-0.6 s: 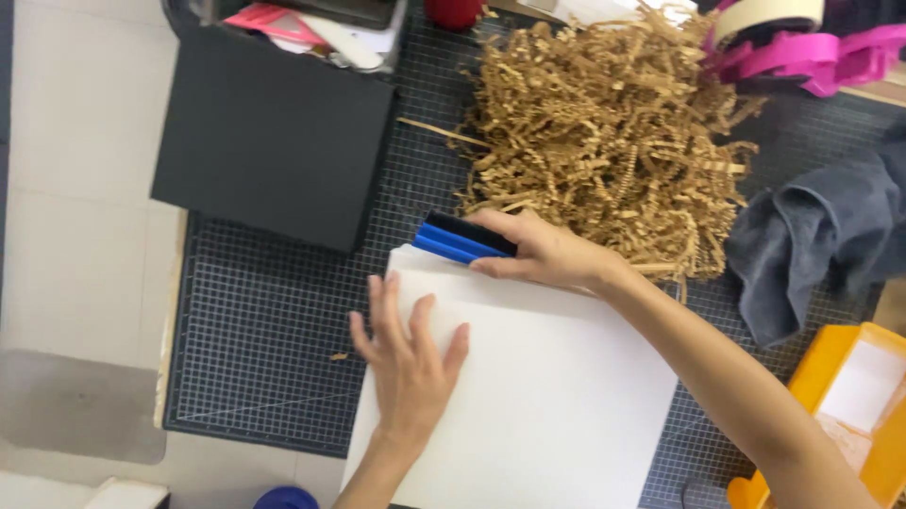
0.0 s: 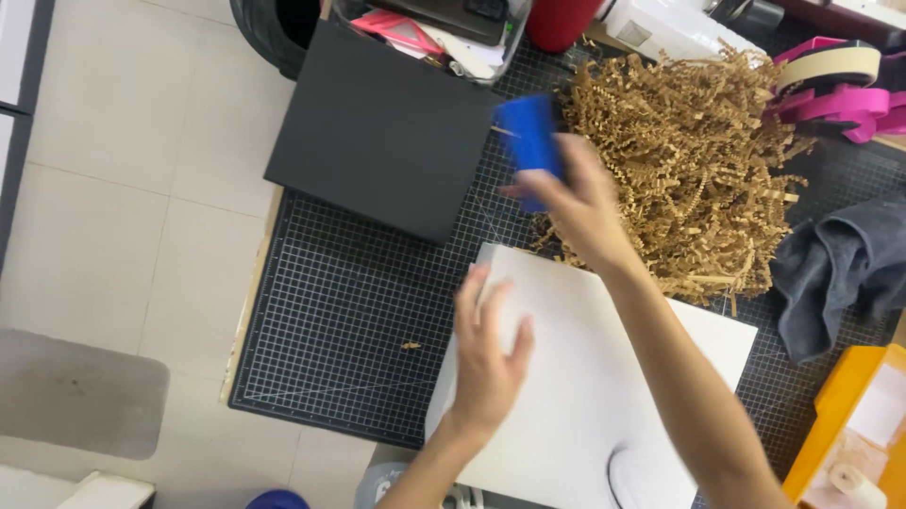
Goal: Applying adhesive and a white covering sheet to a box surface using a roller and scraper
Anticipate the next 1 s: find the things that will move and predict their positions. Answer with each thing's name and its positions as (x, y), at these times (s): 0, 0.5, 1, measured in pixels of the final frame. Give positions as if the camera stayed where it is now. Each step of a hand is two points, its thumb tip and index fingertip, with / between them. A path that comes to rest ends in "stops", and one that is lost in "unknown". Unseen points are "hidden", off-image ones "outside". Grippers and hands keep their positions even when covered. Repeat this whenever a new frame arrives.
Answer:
blue scraper with black felt edge: (532, 150) (625, 334) (624, 335)
left hand: (524, 314)/(513, 285) (493, 248)/(494, 245) (491, 252)/(498, 249)
right hand: (521, 183)/(531, 150) (607, 337)/(626, 331) (599, 339)/(618, 332)

